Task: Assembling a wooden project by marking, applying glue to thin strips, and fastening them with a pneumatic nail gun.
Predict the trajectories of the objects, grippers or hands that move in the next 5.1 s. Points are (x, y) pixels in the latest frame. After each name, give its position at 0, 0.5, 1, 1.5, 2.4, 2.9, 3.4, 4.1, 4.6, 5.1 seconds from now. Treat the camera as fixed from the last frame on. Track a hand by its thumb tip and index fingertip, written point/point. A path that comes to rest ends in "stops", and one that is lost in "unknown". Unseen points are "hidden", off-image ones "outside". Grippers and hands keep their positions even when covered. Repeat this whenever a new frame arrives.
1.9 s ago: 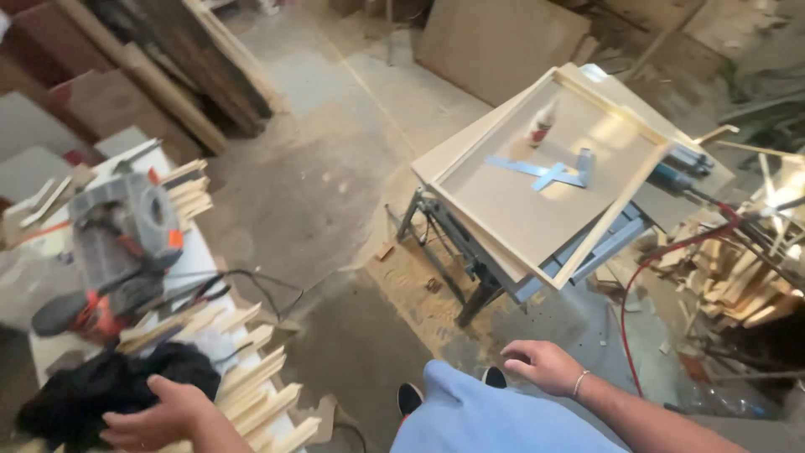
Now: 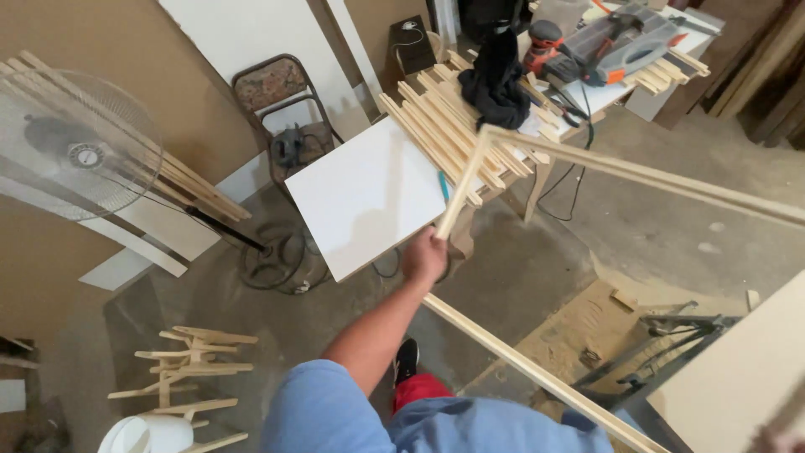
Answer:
rectangular wooden frame: (629, 296) (399, 225) (376, 216) (363, 202) (342, 232) (357, 215) (369, 210) (390, 203) (387, 211) (384, 213)
teal-handled knife: (444, 189) (444, 189) (444, 189) (444, 189) (439, 177) (449, 146) (453, 140) (466, 144) (459, 152) (405, 178)
left hand: (438, 240)/(439, 240) (317, 174)/(322, 169) (315, 158)/(319, 155) (295, 157)/(293, 165) (251, 261)/(254, 272) (275, 270)/(281, 277) (291, 261)/(294, 273) (303, 257)/(306, 265) (297, 265)/(302, 268) (303, 236)/(293, 236)

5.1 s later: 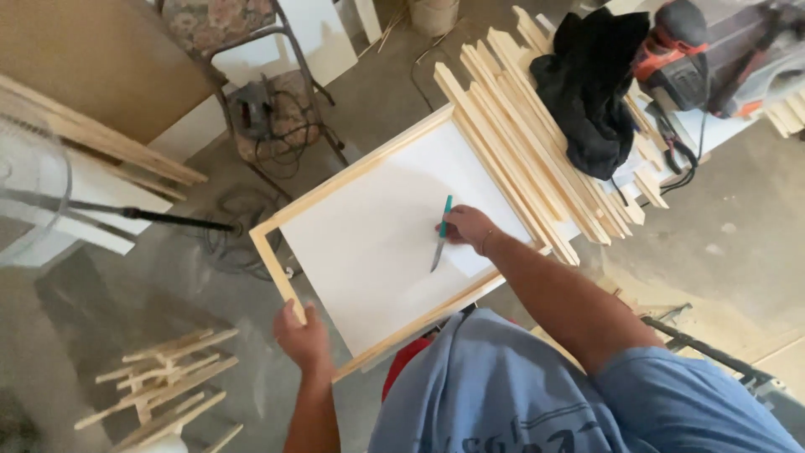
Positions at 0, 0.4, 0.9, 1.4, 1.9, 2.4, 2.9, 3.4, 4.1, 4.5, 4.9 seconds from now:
teal-handled knife: (443, 232) (421, 272) stops
short mitered wooden strips: hidden hidden (525, 157) (577, 141) (745, 307) outside outside outside stops
long mitered wooden strips: (506, 166) (506, 166) (506, 166) (515, 168) (504, 153) (557, 180) outside outside hidden hidden hidden
left hand: (310, 307)/(295, 303) (422, 272)/(409, 253) (498, 203)/(497, 185) (501, 164)/(501, 166) (500, 153)/(497, 158) (536, 147)/(545, 151) (784, 441)/(795, 442) outside (303, 314)/(282, 320) (327, 327)/(331, 328) (339, 326)/(325, 322)
right hand: (444, 219)/(444, 220) (454, 236)/(458, 237) (538, 192)/(550, 186) (608, 185)/(599, 185) (721, 373)/(715, 375) outside outside outside (578, 303)/(579, 278) (566, 225)/(554, 212) (582, 183)/(611, 144)

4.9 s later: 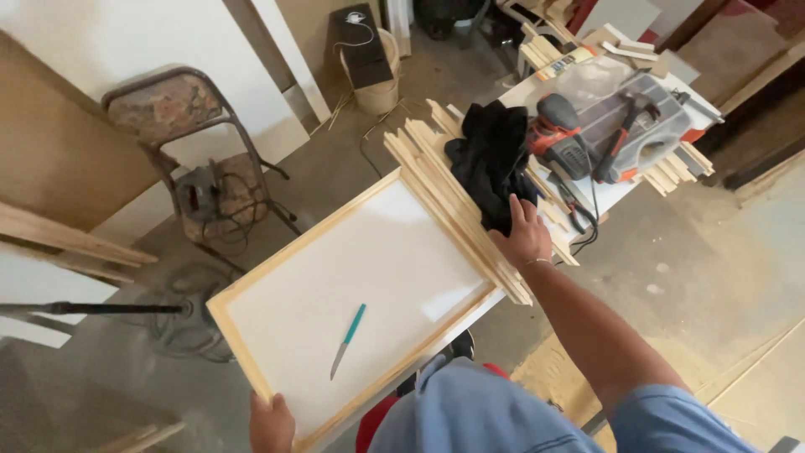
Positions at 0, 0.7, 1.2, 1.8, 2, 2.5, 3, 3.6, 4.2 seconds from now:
rectangular wooden frame: (352, 308) (350, 305) (358, 299) (364, 298) (361, 296) (399, 256) (363, 309) stops
black cloth: (493, 161) (603, 51) (621, 89) (637, 124) stops
left hand: (276, 396)/(263, 392) (262, 395)/(253, 417) (269, 392)/(274, 404) (262, 381)/(254, 383) (339, 342)/(327, 329) (417, 349)/(412, 332) (478, 402)/(471, 388) outside outside
right hand: (493, 233)/(513, 197) (709, 41)/(708, 27) unknown

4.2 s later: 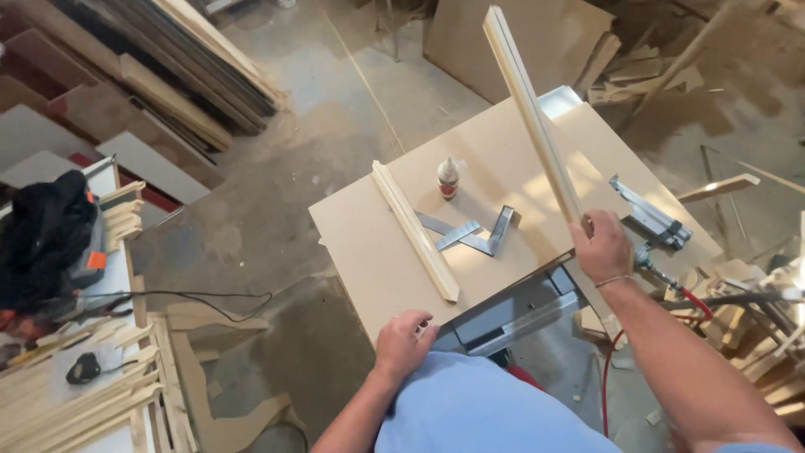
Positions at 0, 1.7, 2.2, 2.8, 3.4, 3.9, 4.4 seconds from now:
long mitered wooden strips: (535, 126) (533, 155) hidden hidden hidden hidden hidden
metal try square: (468, 238) (494, 244) (422, 315) (316, 419) outside outside outside
strip of brad nails: (458, 235) (469, 225) (461, 215) hidden hidden hidden hidden
left hand: (436, 330)/(432, 323) (460, 238)/(455, 233) (461, 231)/(452, 226) outside/(323, 444) outside outside outside
right hand: (573, 228)/(584, 233) (518, 261)/(516, 242) unknown

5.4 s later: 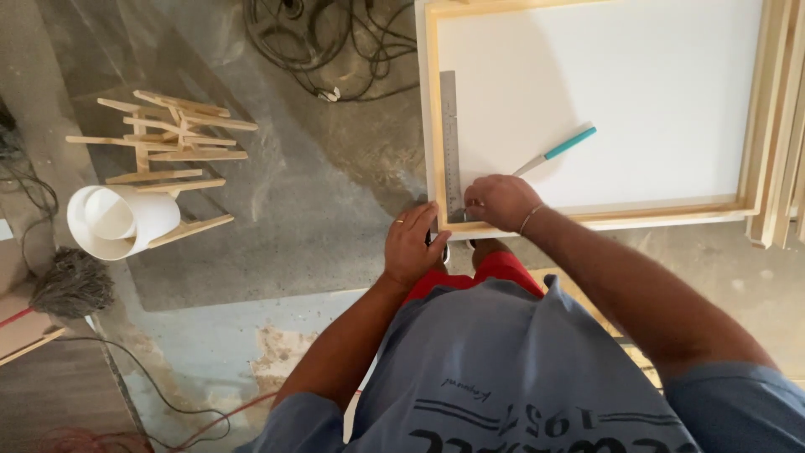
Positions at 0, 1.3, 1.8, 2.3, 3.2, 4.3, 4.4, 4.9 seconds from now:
metal try square: (450, 154) (507, 32) (509, 27) (507, 26) (566, 72) (643, 123) stops
left hand: (450, 233)/(437, 208) (439, 62)/(422, 24) (442, 64)/(424, 25) (426, 62)/(421, 37) (435, 101)/(421, 71) (539, 376)/(532, 368) (553, 418)/(547, 410) outside
right hand: (469, 213)/(469, 206) (456, 81)/(461, 60) (455, 74)/(460, 56) (461, 75)/(461, 56) (511, 105)/(514, 112) (529, 445)/(525, 447) outside outside

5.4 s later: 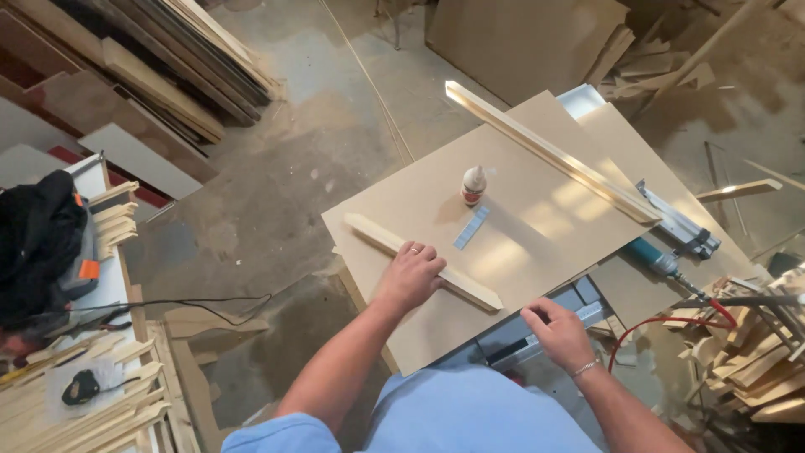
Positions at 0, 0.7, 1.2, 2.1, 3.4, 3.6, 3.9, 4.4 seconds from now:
short mitered wooden strips: (423, 262) (437, 282) (432, 280) (429, 288) (429, 288) (430, 285) (431, 286) (433, 309)
white glue bottle with red label: (473, 186) (473, 186) (473, 186) (463, 315) (530, 249) (654, 206) (738, 196) (708, 197)
left hand: (444, 284)/(440, 267) (457, 281)/(453, 268) (440, 299)/(438, 282) (461, 305)/(457, 298) (471, 297)/(458, 277) (447, 297)/(443, 276) (442, 291)/(453, 278) (473, 296)/(464, 297)
right hand: (523, 311)/(523, 315) (513, 266)/(509, 254) (487, 206)/(494, 174) (460, 289)/(446, 299) (526, 270)/(545, 241) (658, 230)/(675, 204) (769, 216)/(769, 195) (785, 190)/(729, 170)

